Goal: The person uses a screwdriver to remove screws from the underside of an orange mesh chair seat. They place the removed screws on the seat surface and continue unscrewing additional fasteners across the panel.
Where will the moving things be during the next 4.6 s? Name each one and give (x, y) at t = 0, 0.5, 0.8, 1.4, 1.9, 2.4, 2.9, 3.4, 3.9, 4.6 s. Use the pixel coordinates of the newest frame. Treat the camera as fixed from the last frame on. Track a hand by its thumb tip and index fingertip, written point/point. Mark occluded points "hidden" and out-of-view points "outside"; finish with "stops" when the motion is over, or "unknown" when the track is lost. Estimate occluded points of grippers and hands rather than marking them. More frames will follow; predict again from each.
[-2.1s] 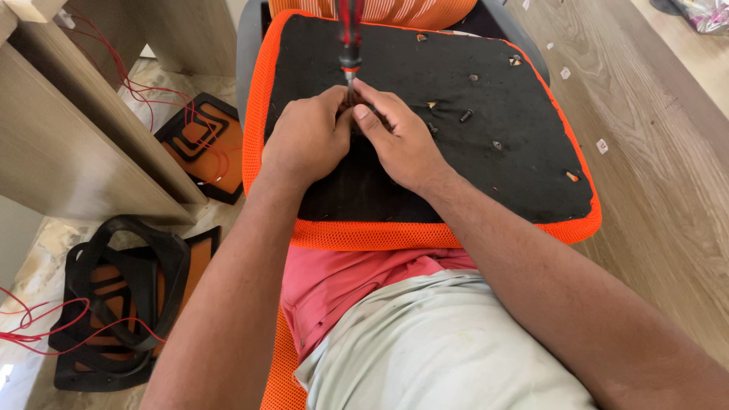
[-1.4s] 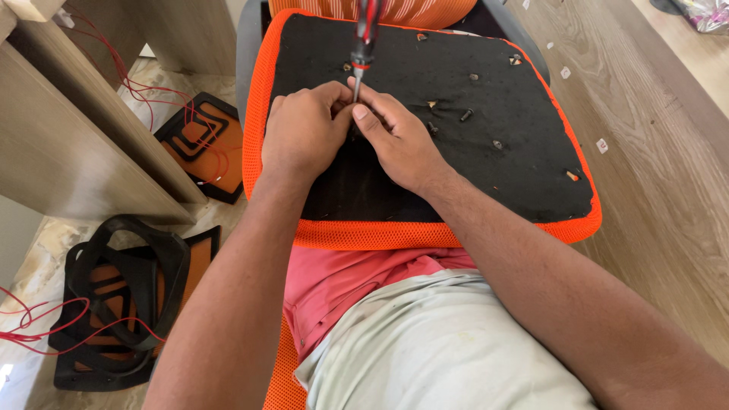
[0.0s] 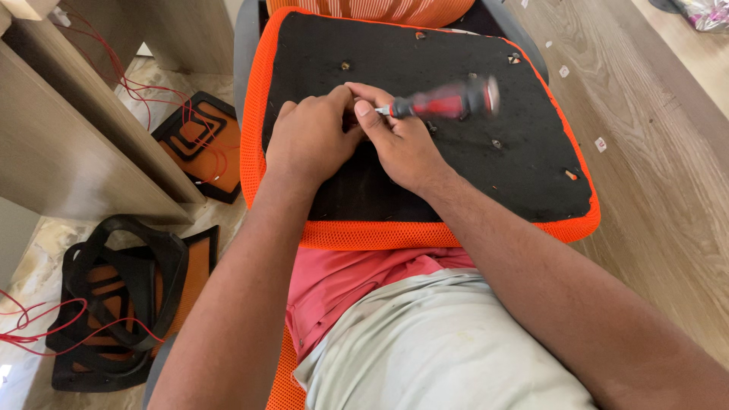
red and black screwdriver: (410, 107) (423, 110) (419, 116) (449, 75) (505, 89) (503, 86) (504, 87) (496, 83) (524, 98) (509, 101)
left hand: (362, 125)/(349, 114) (357, 128)/(349, 117) (363, 126)/(352, 123) (356, 131)/(341, 122) (430, 175)/(421, 145) (461, 192)/(456, 182) (480, 213)/(461, 200) (475, 204)/(473, 196) (476, 204)/(471, 194) (469, 206)/(463, 193)
right hand: (361, 105)/(346, 88) (386, 98)/(377, 114) (387, 89)/(383, 118) (411, 71)/(394, 107) (465, 71)/(437, 97) (465, 81)/(448, 95) (465, 84)/(447, 98) (475, 77)/(451, 99) (500, 106)/(494, 148) (476, 126)/(474, 159)

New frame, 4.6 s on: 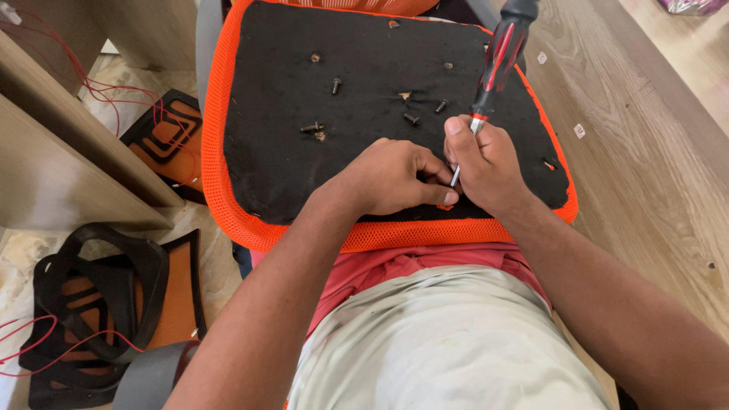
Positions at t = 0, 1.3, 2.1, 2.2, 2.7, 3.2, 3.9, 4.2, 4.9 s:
red and black screwdriver: (486, 97) (476, 93) (479, 100) (482, 99) (474, 131) (461, 116) (468, 106) (477, 105) (436, 108)
left hand: (451, 205)/(445, 191) (454, 210)/(437, 191) (451, 195)/(433, 189) (451, 194)/(431, 189) (430, 195)/(419, 190) (434, 196)/(422, 185) (438, 193)/(425, 188) (435, 194)/(420, 193) (437, 194)/(435, 180)
right hand: (455, 123)/(455, 156) (443, 146)/(445, 167) (439, 145)/(442, 161) (441, 148)/(444, 157) (428, 147)/(430, 152) (429, 135)/(440, 143) (441, 121)/(441, 132) (451, 123)/(445, 135) (427, 147)/(391, 141)

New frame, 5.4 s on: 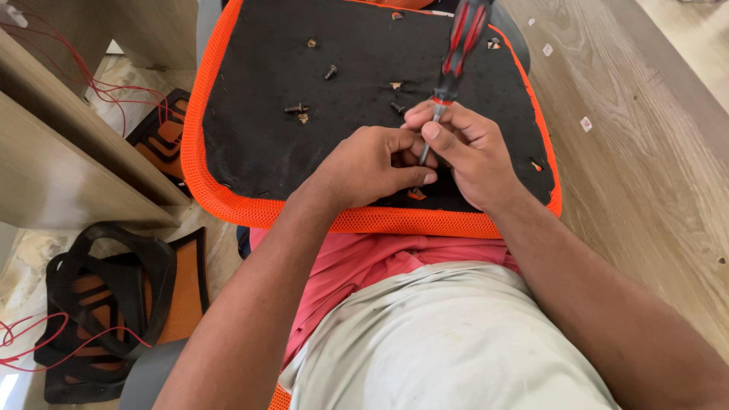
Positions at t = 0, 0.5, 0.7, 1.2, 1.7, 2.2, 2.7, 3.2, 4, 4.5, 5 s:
red and black screwdriver: (448, 84) (459, 84) (445, 87) (446, 93) (451, 97) (464, 96) (468, 99) (477, 98) (481, 97) (470, 98) (470, 99)
left hand: (432, 181)/(424, 170) (431, 178)/(438, 160) (435, 184)/(435, 171) (446, 198)/(428, 200) (448, 189)/(440, 187) (444, 186)/(438, 191) (441, 193)/(437, 193) (442, 189)/(446, 181) (442, 192)/(448, 182) (440, 187)/(448, 175) (443, 193)/(441, 174)
right hand: (433, 128)/(418, 125) (446, 122)/(425, 135) (444, 127)/(420, 139) (447, 141)/(424, 150) (449, 138)/(427, 147) (450, 144)/(433, 150) (455, 147)/(432, 153) (461, 143)/(433, 153) (441, 148)/(401, 140) (438, 155)/(405, 146) (438, 150)/(398, 135)

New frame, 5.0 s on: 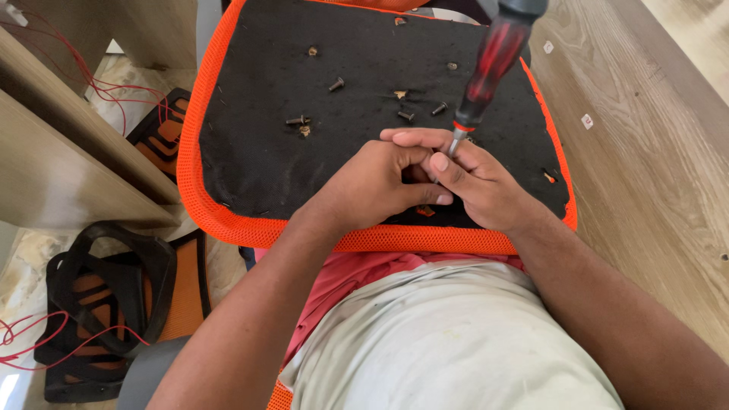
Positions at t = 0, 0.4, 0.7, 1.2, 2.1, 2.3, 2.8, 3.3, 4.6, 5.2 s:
red and black screwdriver: (473, 105) (478, 104) (482, 107) (483, 102) (480, 94) (478, 93) (459, 97) (474, 98) (479, 90) (464, 91)

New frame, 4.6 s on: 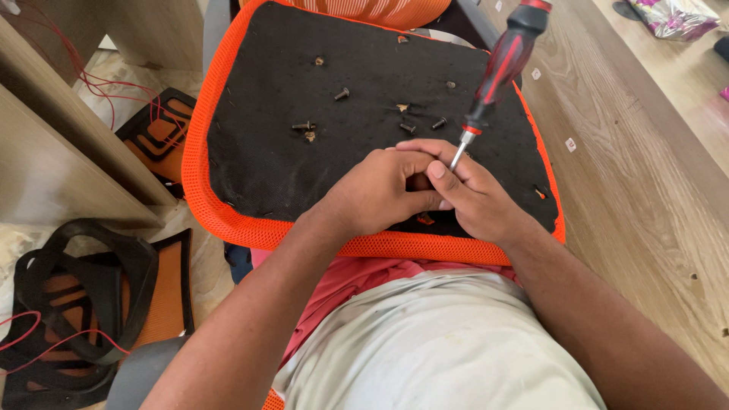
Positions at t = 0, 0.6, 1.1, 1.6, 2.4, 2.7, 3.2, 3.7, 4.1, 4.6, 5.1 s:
red and black screwdriver: (482, 108) (467, 109) (440, 121) (453, 101) (441, 114) (440, 114) (437, 117) (437, 118) (456, 98) (349, 49) (346, 59)
left hand: (440, 204)/(441, 190) (451, 211)/(449, 189) (436, 194)/(435, 182) (390, 178)/(382, 154) (302, 130)/(299, 109) (298, 155)/(297, 110) (309, 147)/(282, 135) (307, 131)/(306, 119) (312, 133)/(307, 127) (317, 137)/(300, 117) (312, 137)/(298, 108)
right hand: (435, 165)/(401, 151) (432, 165)/(400, 156) (441, 159)/(414, 152) (459, 135)/(441, 132) (448, 145)/(434, 146) (448, 145)/(434, 146) (444, 148)/(431, 149) (445, 148)/(431, 148) (467, 127)/(444, 135) (330, 86)/(322, 83) (325, 94)/(317, 93)

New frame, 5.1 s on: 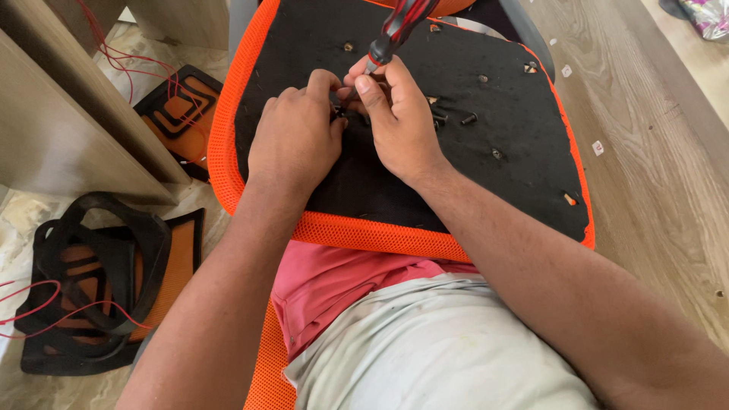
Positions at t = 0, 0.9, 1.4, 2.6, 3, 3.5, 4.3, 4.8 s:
red and black screwdriver: (385, 43) (347, 37) (375, 36) (414, 48) (413, 46) (414, 46) (374, 40) (369, 41)
left hand: (341, 123)/(330, 92) (351, 119)/(318, 100) (353, 125)/(335, 110) (344, 120)/(340, 106) (346, 120)/(335, 115) (343, 122)/(338, 109) (343, 118)/(332, 92) (341, 118)/(333, 99)
right hand: (360, 79)/(352, 78) (339, 79)/(339, 71) (370, 72)/(366, 71) (384, 75)/(369, 76) (383, 74)/(369, 76) (384, 74)/(370, 76) (355, 73)/(347, 74) (349, 78)/(346, 78)

